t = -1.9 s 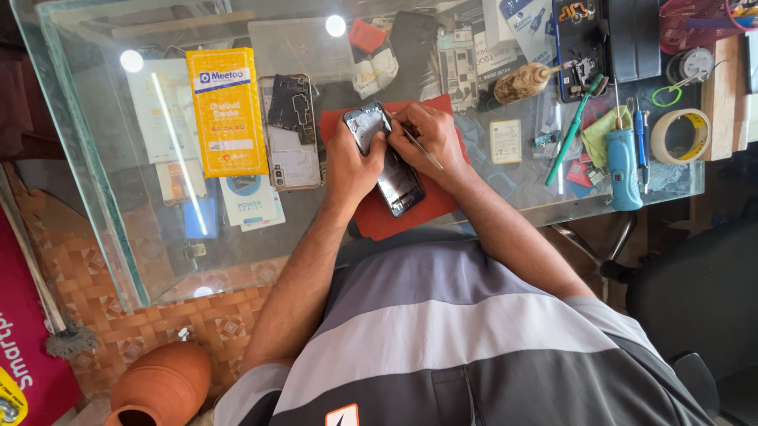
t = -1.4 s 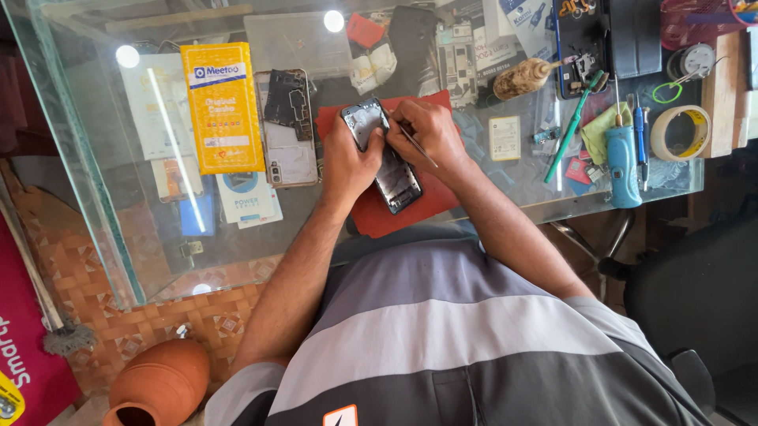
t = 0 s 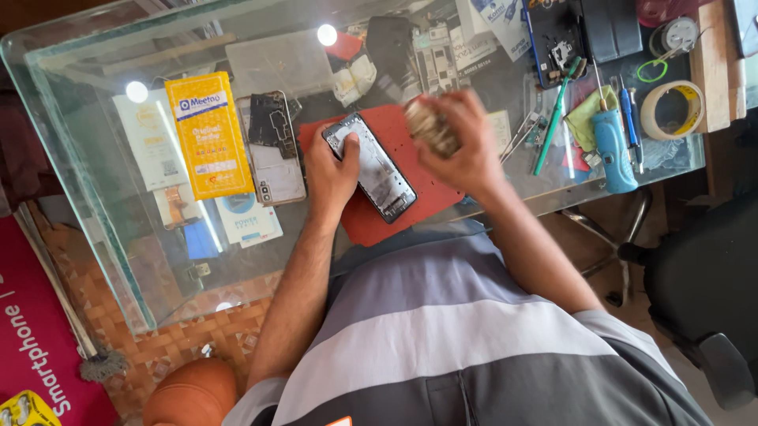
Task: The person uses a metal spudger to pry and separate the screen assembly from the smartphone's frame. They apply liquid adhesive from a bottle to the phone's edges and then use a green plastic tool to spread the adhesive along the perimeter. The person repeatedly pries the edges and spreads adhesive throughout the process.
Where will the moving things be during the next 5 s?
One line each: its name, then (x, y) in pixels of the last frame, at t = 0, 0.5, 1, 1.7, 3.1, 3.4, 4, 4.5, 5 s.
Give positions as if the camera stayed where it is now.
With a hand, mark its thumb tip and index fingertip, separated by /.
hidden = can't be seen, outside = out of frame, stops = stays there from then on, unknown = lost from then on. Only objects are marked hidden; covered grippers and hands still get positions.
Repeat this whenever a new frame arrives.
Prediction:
smartphone frame: (370, 168) (369, 169) (368, 168) (359, 165) (362, 165) (353, 184) (335, 194) (370, 153) (364, 187)
crusty nozzle bottle: (431, 127) (405, 148) (413, 148) (464, 235) (470, 218) (463, 213) (472, 224) (492, 229) (480, 233)
left hand: (351, 135)/(344, 126) (350, 136)/(344, 129) (349, 136)/(342, 129) (339, 139)/(334, 130) (342, 138)/(335, 131) (335, 155)/(327, 154) (323, 157)/(324, 143) (366, 108)/(366, 99) (358, 146)/(356, 138)
right hand: (427, 139)/(436, 97) (396, 161)/(403, 125) (403, 161)/(413, 128) (456, 247)/(461, 216) (460, 228)/(470, 199) (451, 224)/(463, 193) (459, 245)/(462, 207) (483, 241)/(488, 206) (474, 244)/(475, 210)

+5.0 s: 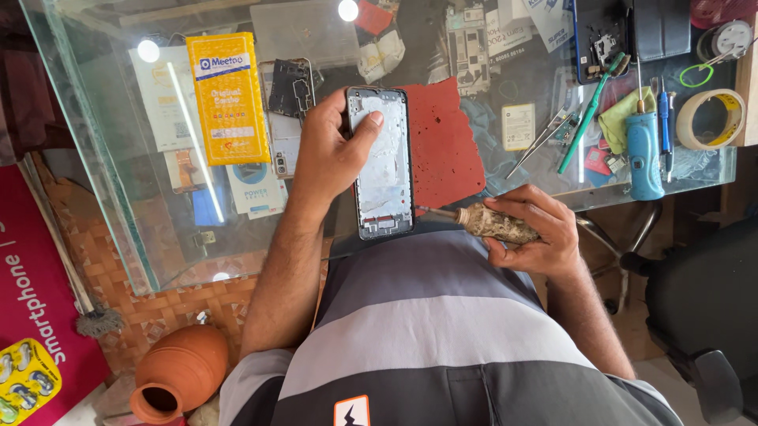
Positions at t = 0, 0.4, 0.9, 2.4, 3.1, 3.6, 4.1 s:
smartphone frame: (380, 162) (391, 173) (398, 184) (403, 158) (401, 153) (400, 147) (395, 148)
crusty nozzle bottle: (496, 224) (502, 199) (524, 135) (540, 42) stops
green toothbrush: (590, 114) (590, 114) (590, 114) (431, 138) (436, 134) (457, 196) (467, 226)
left hand: (379, 118)/(378, 109) (393, 129)/(393, 124) (404, 140)/(406, 131) (396, 113)/(385, 106) (395, 111)/(386, 103) (393, 107)/(382, 100) (390, 106)/(381, 100)
right hand: (487, 234)/(493, 199) (491, 206)/(502, 172) (513, 143)/(527, 109) (428, 141)/(409, 97) (440, 163)/(426, 105) (459, 214)/(442, 161) (466, 237)/(446, 184)

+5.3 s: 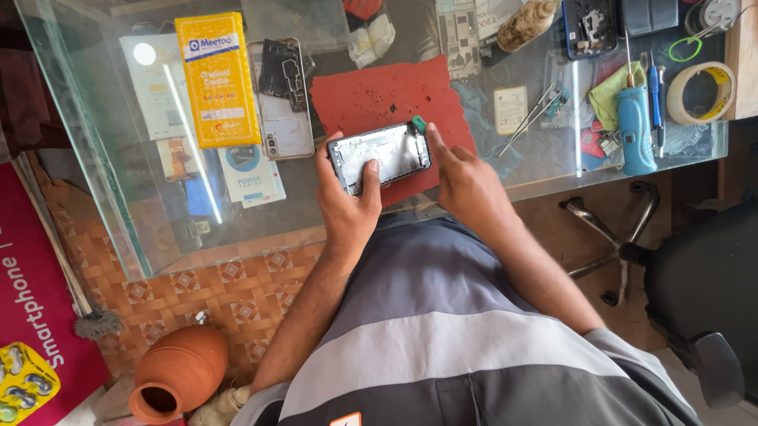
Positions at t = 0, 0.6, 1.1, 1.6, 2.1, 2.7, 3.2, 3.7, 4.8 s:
green toothbrush: (452, 164) (459, 194) (454, 181) (448, 157) (459, 188) (450, 155) (463, 201) (453, 167) (431, 154)
left hand: (372, 161)/(337, 134) (369, 159)/(336, 136) (366, 160)/(335, 136) (367, 158)/(340, 137) (363, 158)/(335, 133) (364, 157)/(338, 139) (362, 157)/(336, 131) (365, 155)/(337, 133) (372, 134)/(358, 122)
right hand: (445, 172)/(430, 125) (458, 205)/(444, 150) (450, 189)/(439, 134) (442, 169)/(434, 116) (461, 198)/(439, 150) (443, 165)/(433, 115) (463, 215)/(442, 164) (453, 180)/(434, 130) (428, 160)/(406, 112)

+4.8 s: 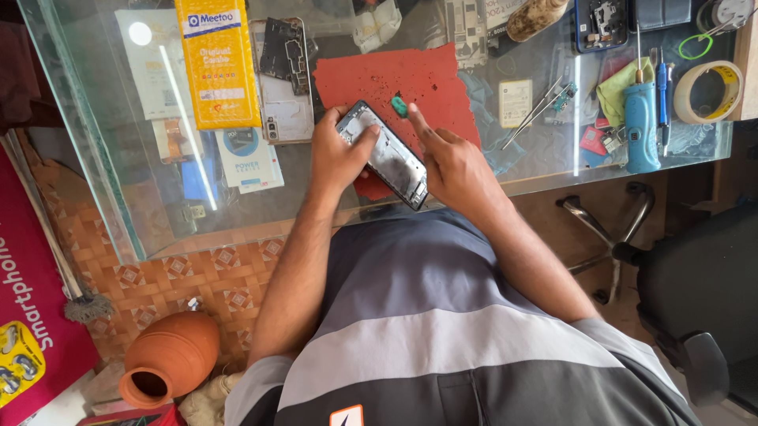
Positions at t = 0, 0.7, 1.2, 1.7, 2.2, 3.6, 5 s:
smartphone frame: (384, 155) (385, 157) (384, 161) (377, 140) stops
green toothbrush: (436, 148) (444, 167) (441, 180) (484, 191) (459, 188) (471, 167) (454, 163)
left hand: (375, 126)/(361, 113) (373, 122)/(361, 116) (372, 127)/(359, 119) (359, 119)/(344, 112) (355, 125)/(338, 117) (347, 132)/(330, 126) (345, 130)/(330, 126)
right hand: (431, 155)/(413, 104) (445, 178)/(409, 132) (438, 188)/(406, 140) (478, 200)/(461, 146) (450, 198)/(439, 144) (463, 176)/(455, 123) (448, 171)/(441, 117)

